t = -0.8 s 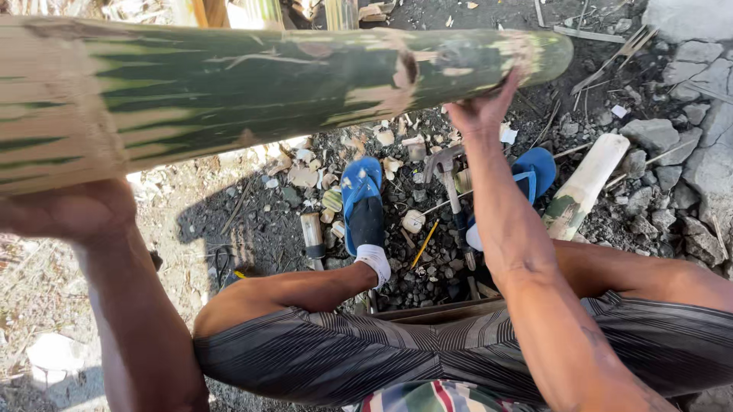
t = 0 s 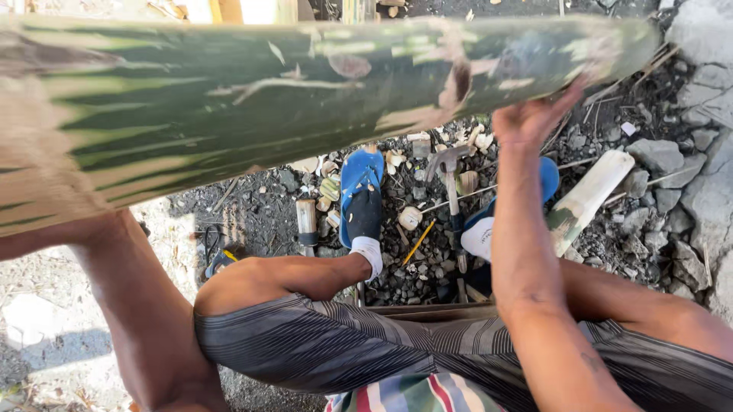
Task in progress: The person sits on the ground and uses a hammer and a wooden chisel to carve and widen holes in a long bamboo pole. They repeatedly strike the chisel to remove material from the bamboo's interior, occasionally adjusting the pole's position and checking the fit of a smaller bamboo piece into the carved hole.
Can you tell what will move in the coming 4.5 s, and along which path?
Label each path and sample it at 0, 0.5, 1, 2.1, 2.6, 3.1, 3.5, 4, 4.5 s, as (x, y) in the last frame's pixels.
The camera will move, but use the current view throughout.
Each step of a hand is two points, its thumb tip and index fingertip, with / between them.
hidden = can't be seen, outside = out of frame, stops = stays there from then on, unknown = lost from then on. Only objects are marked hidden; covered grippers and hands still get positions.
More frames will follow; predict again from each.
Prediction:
long green bamboo pole: (286, 103) (177, 113) (207, 104) (215, 171) (126, 209) (96, 196) (126, 205) stops
claw hammer: (452, 197) (452, 197) (452, 197) (452, 197) (452, 197) (452, 197) (457, 211) (435, 222) (425, 226)
wooden-handled chisel: (307, 227) (307, 227) (307, 227) (307, 227) (307, 227) (307, 227) (307, 227) (306, 247) (297, 277)
left hand: outside (43, 170)/outside (151, 159)/(178, 115) (201, 185)/(222, 139) (92, 217)/(112, 176) (237, 186)/(193, 185) (265, 182)/(245, 174) (309, 272)/(278, 251) (263, 214)/(238, 212)
right hand: (578, 82)/(544, 48) (638, 73)/(585, 37) (655, 88)/(611, 64) (609, 165)/(589, 146) (537, 184)/(523, 163) (347, 181)/(349, 162) (441, 226)/(456, 214) (419, 255)/(433, 241) (392, 148)/(405, 132)

